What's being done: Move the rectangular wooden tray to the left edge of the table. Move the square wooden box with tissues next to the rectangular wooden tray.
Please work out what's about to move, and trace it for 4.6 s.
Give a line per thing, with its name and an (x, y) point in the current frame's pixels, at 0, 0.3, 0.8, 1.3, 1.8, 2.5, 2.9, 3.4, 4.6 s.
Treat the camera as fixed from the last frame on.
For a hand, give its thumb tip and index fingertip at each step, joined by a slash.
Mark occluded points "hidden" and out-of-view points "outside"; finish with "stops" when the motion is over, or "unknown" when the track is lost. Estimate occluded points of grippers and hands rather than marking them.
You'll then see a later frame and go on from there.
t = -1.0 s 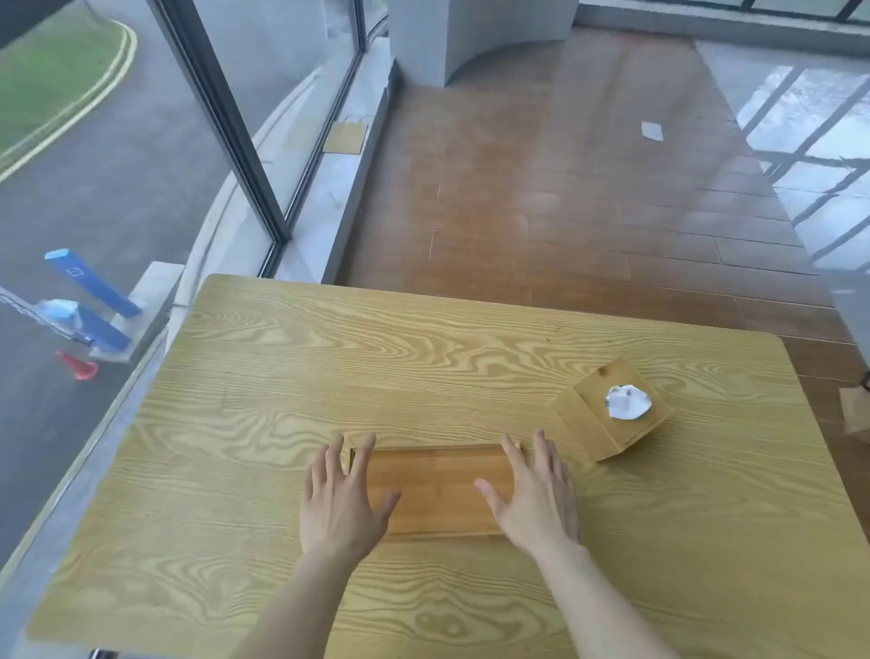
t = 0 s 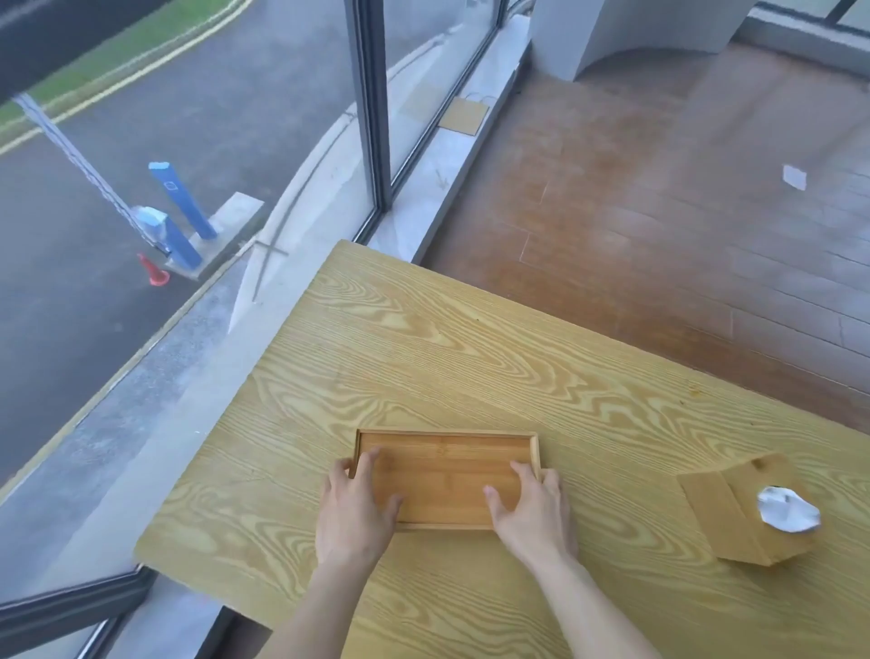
rectangular wooden tray: (446, 478) (339, 462) (266, 441) (278, 430) (271, 406) (274, 400) (276, 402) (277, 402) (301, 382)
left hand: (398, 493)/(376, 447) (292, 492)/(261, 464) (240, 497)/(209, 476) (277, 486)/(255, 445) (277, 459)/(250, 427) (279, 454)/(251, 424) (281, 456)/(254, 425) (279, 454)/(249, 421) (645, 495)/(611, 418)
right hand: (489, 485)/(513, 462) (378, 447)/(404, 424) (286, 402)/(306, 375) (317, 442)/(321, 407) (300, 428)/(310, 377) (297, 425)/(311, 372) (298, 425)/(311, 372) (297, 427)/(310, 373) (707, 518)/(746, 479)

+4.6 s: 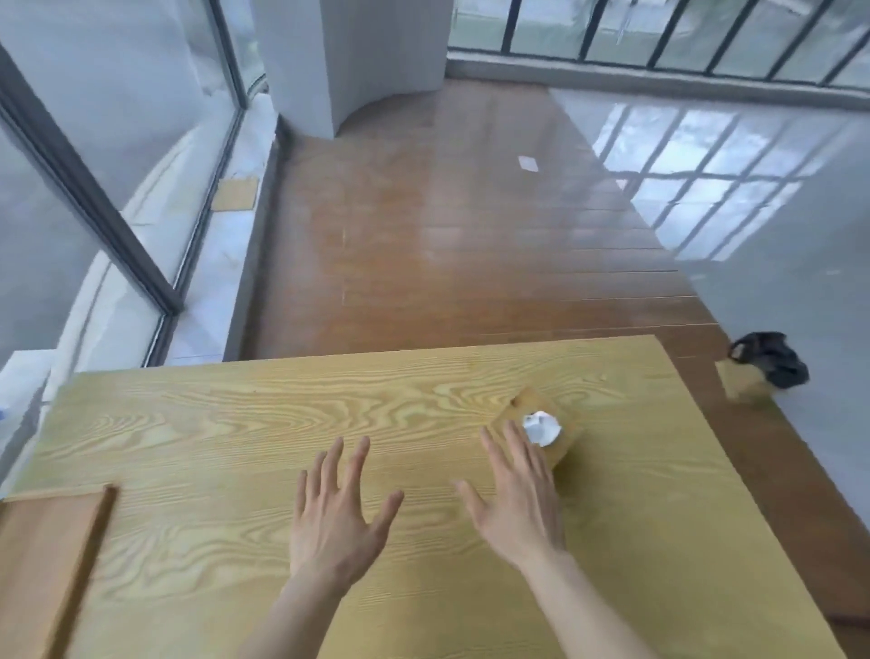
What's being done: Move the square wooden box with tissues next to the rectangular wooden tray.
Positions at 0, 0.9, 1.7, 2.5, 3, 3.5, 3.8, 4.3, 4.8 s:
square wooden tissue box: (540, 432) (540, 428) (499, 423) (108, 420) (11, 415) outside (3, 397) (16, 373) (14, 373)
left hand: (399, 488)/(360, 433) (522, 437)/(487, 441) (467, 423)/(452, 427) (74, 441)/(92, 414) outside outside (4, 440)/outside (12, 411)/outside (13, 410)/outside
right hand: (457, 477)/(484, 425) (555, 417)/(556, 403) (518, 429)/(527, 424) (171, 436)/(185, 423) (66, 439)/(96, 416) (53, 450)/(79, 399) (52, 429)/(81, 389) (66, 407)/(89, 377) (65, 403)/(88, 372)

